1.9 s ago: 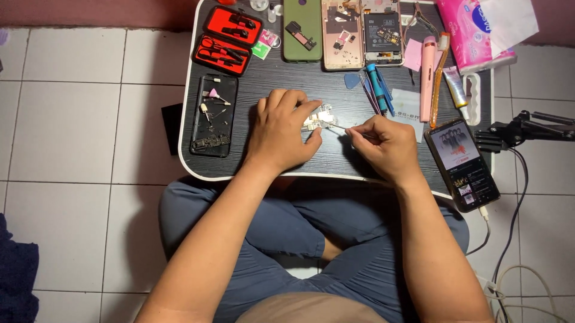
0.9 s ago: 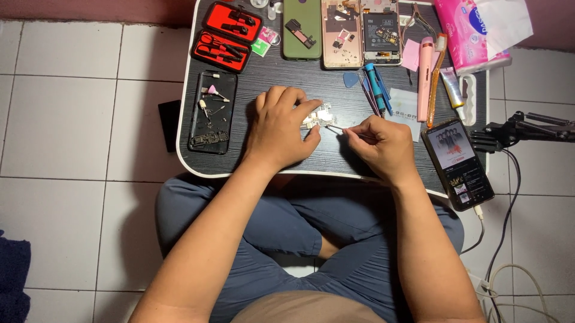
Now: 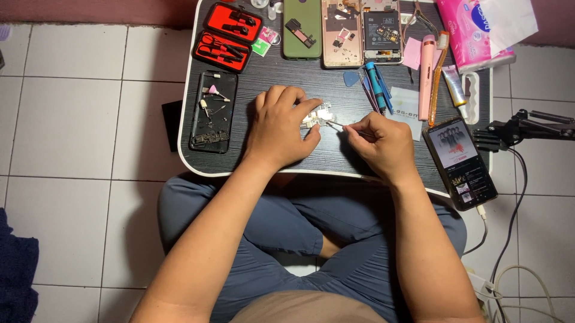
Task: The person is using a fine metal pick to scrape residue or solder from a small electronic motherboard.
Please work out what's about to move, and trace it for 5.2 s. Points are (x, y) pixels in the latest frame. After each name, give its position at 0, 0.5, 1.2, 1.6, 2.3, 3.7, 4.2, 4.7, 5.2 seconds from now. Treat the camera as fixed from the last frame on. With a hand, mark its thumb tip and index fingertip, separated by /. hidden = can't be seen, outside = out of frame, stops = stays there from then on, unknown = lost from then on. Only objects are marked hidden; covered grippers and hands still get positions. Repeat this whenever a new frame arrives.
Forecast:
fine metal tweezers: (341, 127) (339, 127) (338, 129) (339, 127) (338, 129) (340, 133) (339, 133) (338, 137) (338, 138)
right hand: (347, 131)/(353, 130) (346, 131)/(353, 131) (345, 131)/(353, 131) (346, 131)/(353, 130) (346, 132)/(353, 131) (345, 136)/(352, 136) (345, 137)/(352, 138) (341, 141)/(345, 141) (343, 141)/(348, 143)

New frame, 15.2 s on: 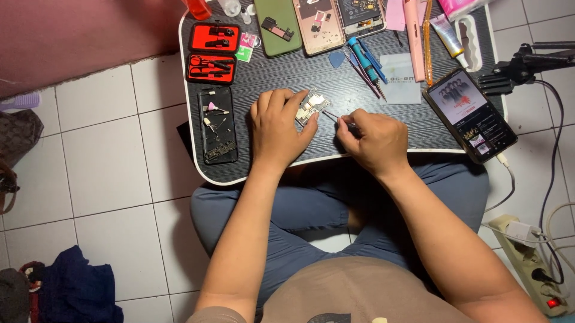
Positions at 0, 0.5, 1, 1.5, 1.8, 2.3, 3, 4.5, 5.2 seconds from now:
small phone motherboard: (311, 107) (308, 106) (299, 109) (300, 106) (300, 108) (300, 107) (299, 109) (293, 114) (293, 114)
left hand: (315, 114)/(306, 94) (310, 116)/(307, 93) (311, 119)/(308, 94) (312, 117)/(309, 95) (311, 118)/(309, 96) (310, 118)/(308, 96) (309, 114)/(306, 93) (264, 151)/(270, 146) (291, 168)/(288, 153)
right hand: (341, 120)/(349, 124) (349, 114)/(354, 114) (343, 114)/(343, 112) (342, 113)/(346, 111) (342, 112)/(346, 111) (341, 115)/(345, 112) (342, 119)/(344, 112) (341, 112)/(344, 110) (337, 108)/(341, 103)

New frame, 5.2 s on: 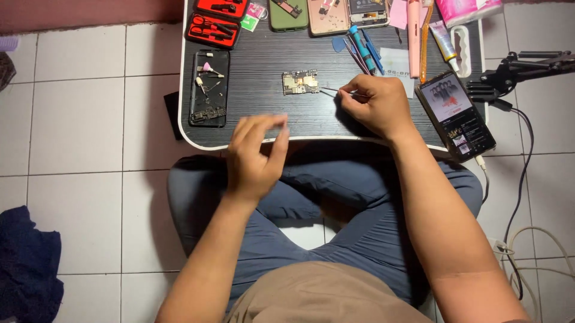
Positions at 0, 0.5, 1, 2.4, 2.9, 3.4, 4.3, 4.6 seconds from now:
fine metal tweezers: (336, 92) (330, 92) (330, 96) (328, 89) (330, 90) (331, 95) (325, 97) (324, 98)
left hand: (292, 131)/(292, 116) (301, 93)/(299, 67) (303, 96)/(299, 72) (304, 96)/(302, 74) (301, 98)/(306, 75) (309, 110)/(300, 52) (304, 101)/(305, 68) (304, 102)/(306, 71)
right hand: (340, 93)/(344, 89) (337, 98)/(341, 96) (337, 100)/(341, 98) (337, 93)/(339, 93) (337, 93)/(340, 92) (334, 98)/(337, 95) (334, 104)/(333, 95) (334, 104)/(333, 95)

